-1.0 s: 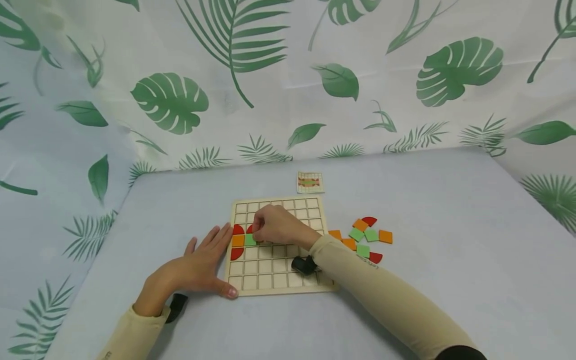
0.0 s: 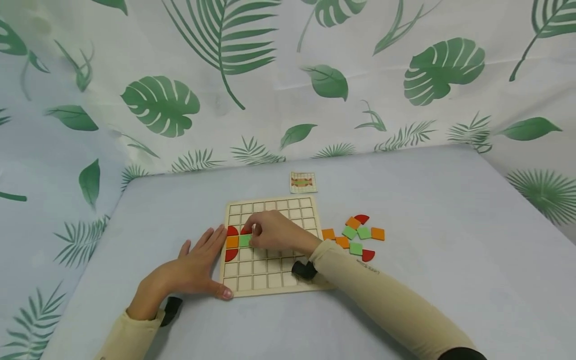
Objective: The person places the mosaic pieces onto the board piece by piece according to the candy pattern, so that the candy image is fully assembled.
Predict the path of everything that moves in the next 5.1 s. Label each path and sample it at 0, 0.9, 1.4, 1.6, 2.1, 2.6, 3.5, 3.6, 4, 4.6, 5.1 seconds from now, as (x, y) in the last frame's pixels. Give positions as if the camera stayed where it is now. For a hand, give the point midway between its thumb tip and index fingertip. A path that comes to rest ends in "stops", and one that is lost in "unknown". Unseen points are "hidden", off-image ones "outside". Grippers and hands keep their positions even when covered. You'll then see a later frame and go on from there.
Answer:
red quarter-circle tile: (362, 219) (362, 219) (362, 219) (360, 218) (358, 211) (355, 204) (297, 221) (288, 228) (270, 231) (245, 242) (244, 251)
right hand: (259, 238) (331, 211) (366, 218) (368, 219) (367, 214) (364, 202) (310, 219) (302, 225) (285, 228) (260, 238) (259, 247)

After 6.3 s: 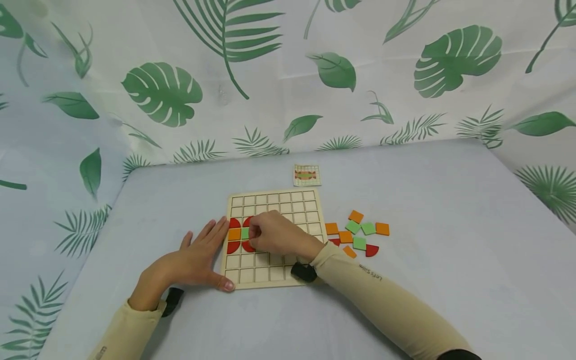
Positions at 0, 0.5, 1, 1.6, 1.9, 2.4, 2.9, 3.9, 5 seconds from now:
right hand: (262, 242) (262, 246) (263, 243) (264, 224) (265, 225) (291, 238) (317, 213) (341, 218) (340, 223)

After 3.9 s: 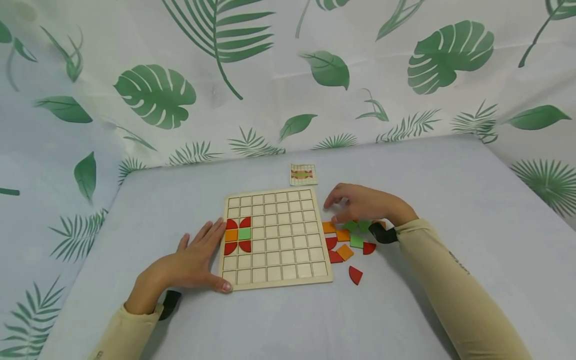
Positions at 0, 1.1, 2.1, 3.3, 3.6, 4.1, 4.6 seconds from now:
orange square tile: (328, 227) (327, 221) (303, 212) (258, 208) (257, 214) (257, 219) (255, 220)
right hand: (338, 217) (336, 222) (313, 209) (271, 205) (270, 213) stops

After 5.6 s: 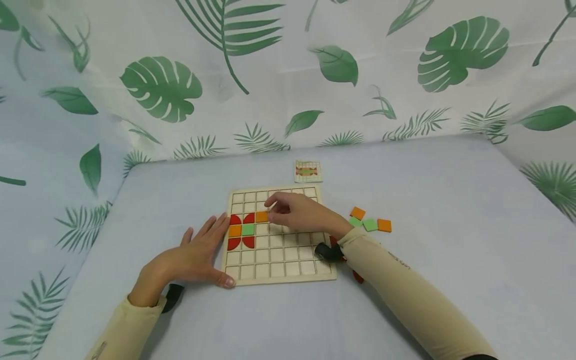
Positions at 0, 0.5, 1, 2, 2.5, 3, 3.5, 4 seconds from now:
light green square tile: hidden hidden (356, 224) (353, 222) (342, 212) (342, 209) (336, 208) (309, 214)
right hand: (277, 214) (303, 214) (344, 204) (356, 216) (350, 211) (351, 211) (344, 205) (321, 211)

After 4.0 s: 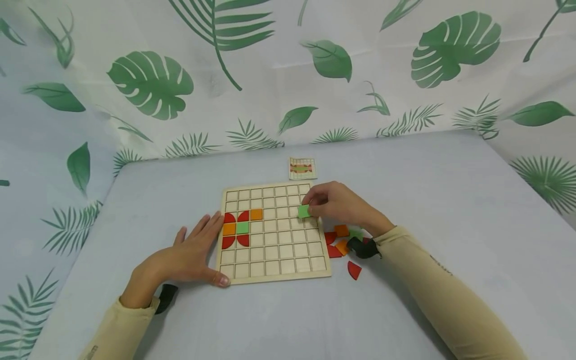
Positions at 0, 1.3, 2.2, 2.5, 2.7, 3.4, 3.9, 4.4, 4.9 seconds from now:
light green square tile: (303, 211) (257, 223) stops
right hand: (316, 208) (272, 220) (269, 224) (268, 222) (268, 220) (280, 236) (319, 216) (339, 233) (341, 238)

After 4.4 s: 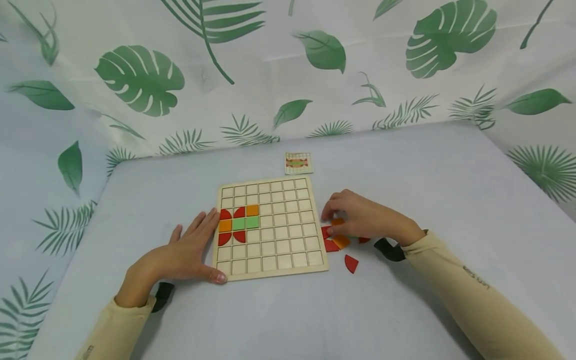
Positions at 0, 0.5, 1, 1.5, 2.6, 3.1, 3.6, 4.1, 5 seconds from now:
orange square tile: hidden hidden hidden hidden (348, 203) (339, 202) (321, 208) (306, 214) (258, 226)
right hand: (335, 228) (337, 232) (336, 232) (339, 220) (355, 206) (351, 201) (335, 208) (320, 213) (274, 223)

